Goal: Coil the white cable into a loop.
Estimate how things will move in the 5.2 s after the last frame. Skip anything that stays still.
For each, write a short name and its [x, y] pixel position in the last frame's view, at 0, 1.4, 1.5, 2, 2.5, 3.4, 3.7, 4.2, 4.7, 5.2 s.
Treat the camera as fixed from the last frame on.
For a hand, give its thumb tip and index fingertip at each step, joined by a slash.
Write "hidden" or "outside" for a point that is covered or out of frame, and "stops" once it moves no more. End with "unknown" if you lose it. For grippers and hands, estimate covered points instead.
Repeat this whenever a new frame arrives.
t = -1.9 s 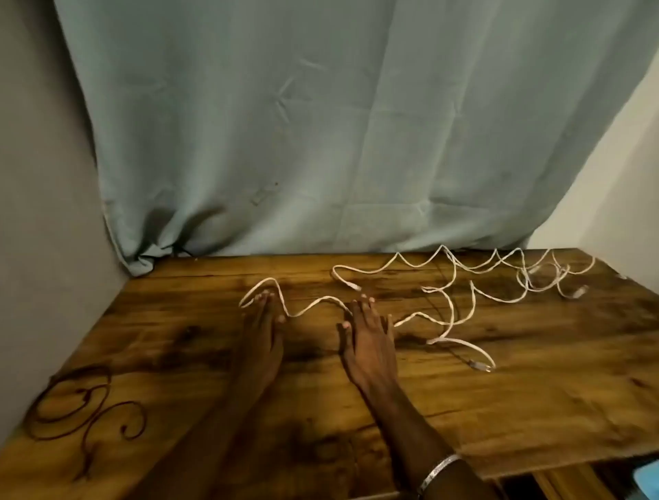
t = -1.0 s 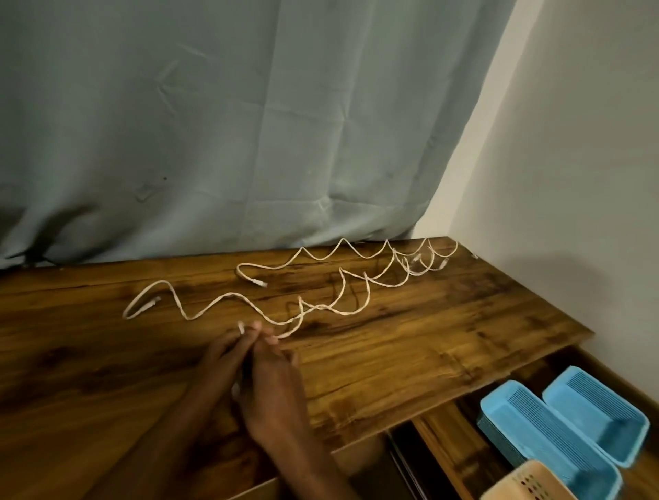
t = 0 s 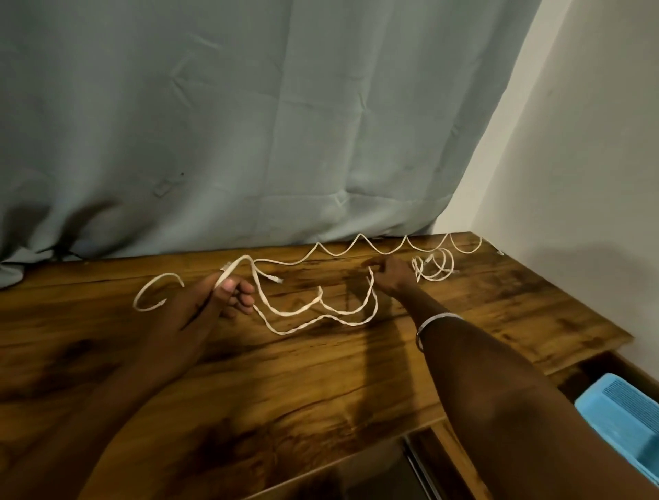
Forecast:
white network cable: [320, 296] [270, 401] [273, 407] [276, 386] [229, 396] [298, 415] [228, 436] [211, 406] [176, 332] [193, 313]
left hand: [229, 293]/[261, 295] [201, 330]/[200, 368] [198, 330]/[195, 371] [200, 327]/[193, 370] [147, 313]/[169, 326] [115, 303]/[152, 310] [116, 299]/[156, 308] [138, 300]/[168, 304] [156, 301]/[170, 330] [164, 308]/[161, 336]
right hand: [366, 273]/[362, 265] [257, 367]/[243, 285] [247, 364]/[220, 294] [247, 318]/[234, 271] [208, 307]/[201, 313] [173, 360]/[169, 348] [147, 392]/[159, 379] [167, 390]/[160, 381] [170, 333]/[146, 337] [176, 312]/[169, 312]

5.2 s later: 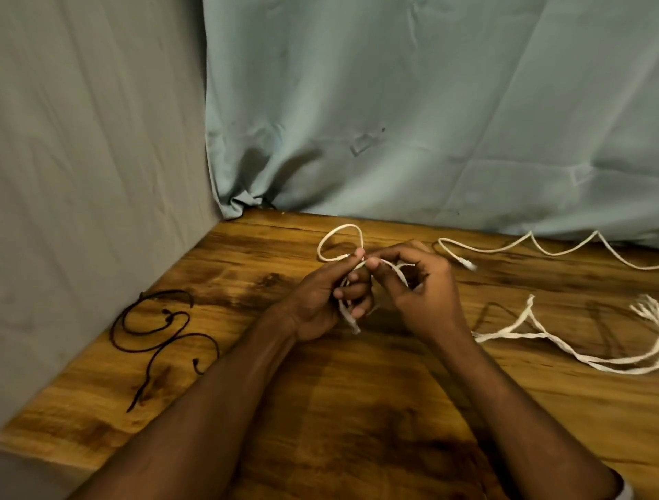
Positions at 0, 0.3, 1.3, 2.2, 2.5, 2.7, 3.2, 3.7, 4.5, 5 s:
white network cable: [391, 268] [366, 276] [366, 290] [342, 270] [356, 262] [380, 281] [376, 284] [364, 278] [330, 256] [367, 268]
left hand: [364, 252]/[359, 282] [359, 245]/[371, 267] [375, 271]/[383, 297] [325, 230]/[347, 232] [363, 258]/[370, 274] [374, 266]/[385, 289] [371, 251]/[373, 281] [362, 244]/[365, 273] [306, 215]/[324, 241] [362, 241]/[375, 276]
right hand: [374, 261]/[368, 258] [377, 257]/[363, 253] [375, 281]/[380, 275] [363, 310]/[348, 295] [352, 306]/[341, 292] [362, 292]/[372, 276] [378, 263]/[367, 253] [380, 259]/[368, 249] [370, 305]/[344, 286] [360, 285]/[355, 273]

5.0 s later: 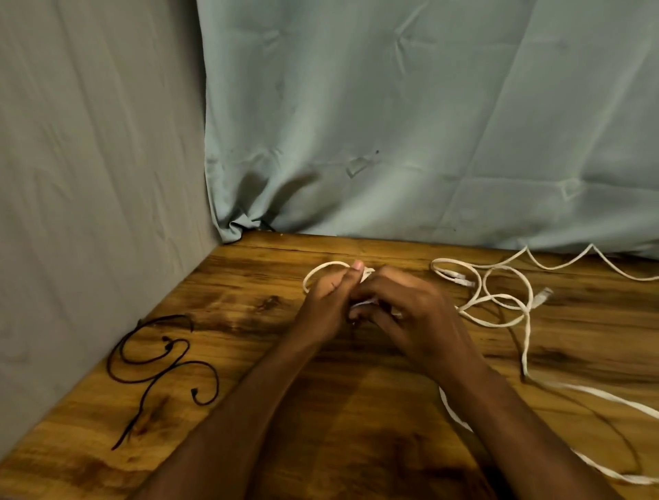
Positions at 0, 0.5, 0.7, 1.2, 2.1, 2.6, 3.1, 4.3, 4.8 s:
white network cable: [366, 289] [378, 302] [379, 301] [383, 303] [338, 274] [338, 280] [329, 282] [353, 303] [313, 283]
left hand: [360, 261]/[374, 296] [369, 267]/[363, 301] [369, 266]/[364, 303] [375, 269]/[371, 306] [312, 241]/[319, 272] [314, 247]/[317, 279] [305, 247]/[318, 277] [348, 268]/[357, 295] [296, 246]/[324, 252]
right hand: [360, 306]/[354, 294] [374, 282]/[369, 275] [415, 258]/[410, 266] [504, 264]/[512, 270] [420, 249]/[424, 258] [423, 306]/[412, 314] [356, 315]/[385, 331] [360, 269]/[356, 263] [337, 335]/[326, 310]

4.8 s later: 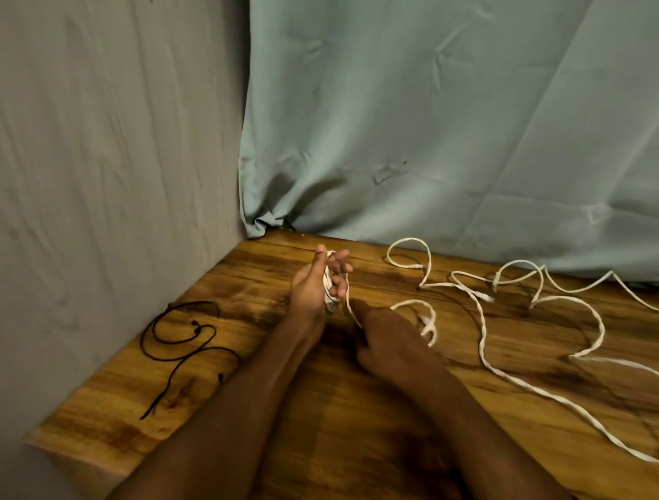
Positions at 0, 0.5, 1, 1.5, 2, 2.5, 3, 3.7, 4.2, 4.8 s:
white network cable: [336, 283] [369, 302] [385, 326] [394, 310] [404, 324] [391, 317] [359, 299] [375, 310] [350, 285] [343, 288]
left hand: [322, 247]/[349, 255] [368, 277]/[378, 304] [377, 267]/[392, 298] [392, 291]/[402, 299] [403, 287]/[412, 326] [384, 277]/[387, 299] [354, 268]/[353, 288] [376, 274]/[375, 302] [341, 256]/[341, 274] [338, 259]/[338, 277]
right hand: [355, 335]/[345, 311] [351, 312]/[366, 313] [377, 275]/[375, 287] [393, 268]/[391, 289] [402, 269]/[401, 287] [403, 271]/[390, 282] [362, 296]/[370, 282] [407, 275]/[406, 270] [377, 281]/[381, 271] [332, 325]/[324, 333]

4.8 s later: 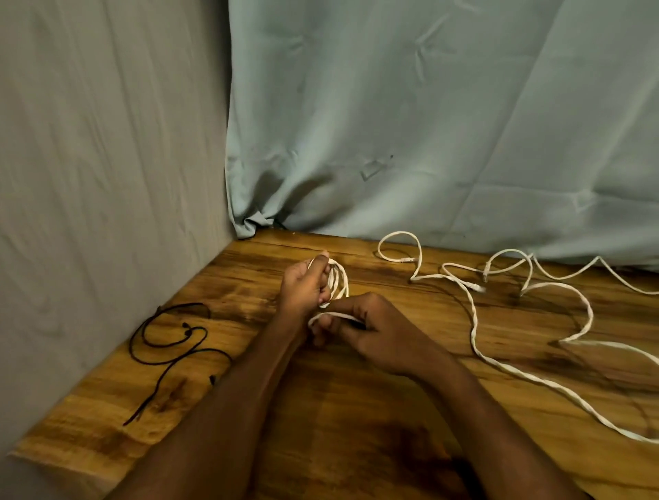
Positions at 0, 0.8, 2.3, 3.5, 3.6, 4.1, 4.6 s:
white network cable: [333, 283] [361, 291] [348, 287] [362, 293] [358, 294] [368, 294] [360, 295]
left hand: [327, 254]/[328, 273] [352, 259]/[368, 289] [327, 243]/[345, 271] [352, 284]/[359, 272] [349, 286]/[355, 277] [361, 289]/[365, 259] [356, 269]/[363, 261]
right hand: [322, 320]/[315, 329] [374, 267]/[372, 291] [368, 276]/[351, 289] [372, 276]/[362, 292] [366, 282]/[358, 295] [378, 280]/[361, 286] [369, 282]/[356, 287]

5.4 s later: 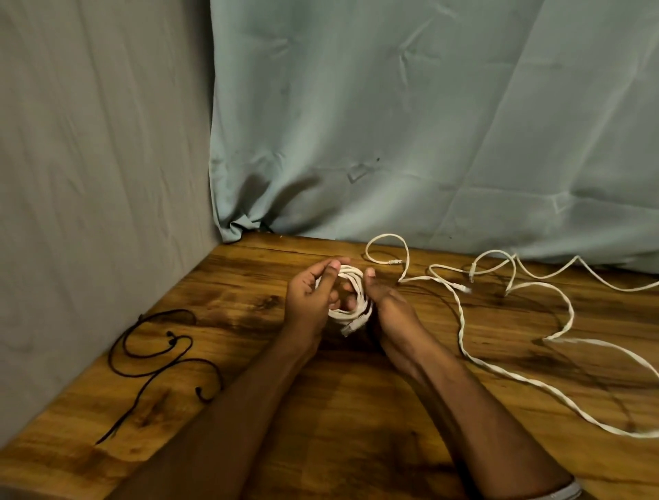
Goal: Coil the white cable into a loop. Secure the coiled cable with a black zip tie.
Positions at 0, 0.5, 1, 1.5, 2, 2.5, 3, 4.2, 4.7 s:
white network cable: [347, 296] [347, 298] [343, 301] [339, 303] [356, 298] [383, 280] [392, 278] [390, 279] [377, 283]
black zip tie: [169, 367] [169, 367] [169, 367] [159, 403] [321, 359] [353, 295] [360, 275] [351, 292] [346, 309]
left hand: [336, 265]/[349, 262] [331, 271]/[345, 268] [327, 282]/[329, 269] [240, 393]/[252, 378] [279, 365]/[309, 344] [346, 301]/[351, 306] [349, 281]/[353, 276] [345, 291]/[336, 307] [354, 292]/[356, 304]
right hand: [362, 269]/[338, 293] [358, 281]/[342, 300] [359, 282]/[342, 298] [354, 283]/[344, 303] [370, 277]/[360, 299] [399, 263]/[384, 274] [408, 263]/[396, 271] [408, 259]/[393, 268] [390, 266]/[379, 279]

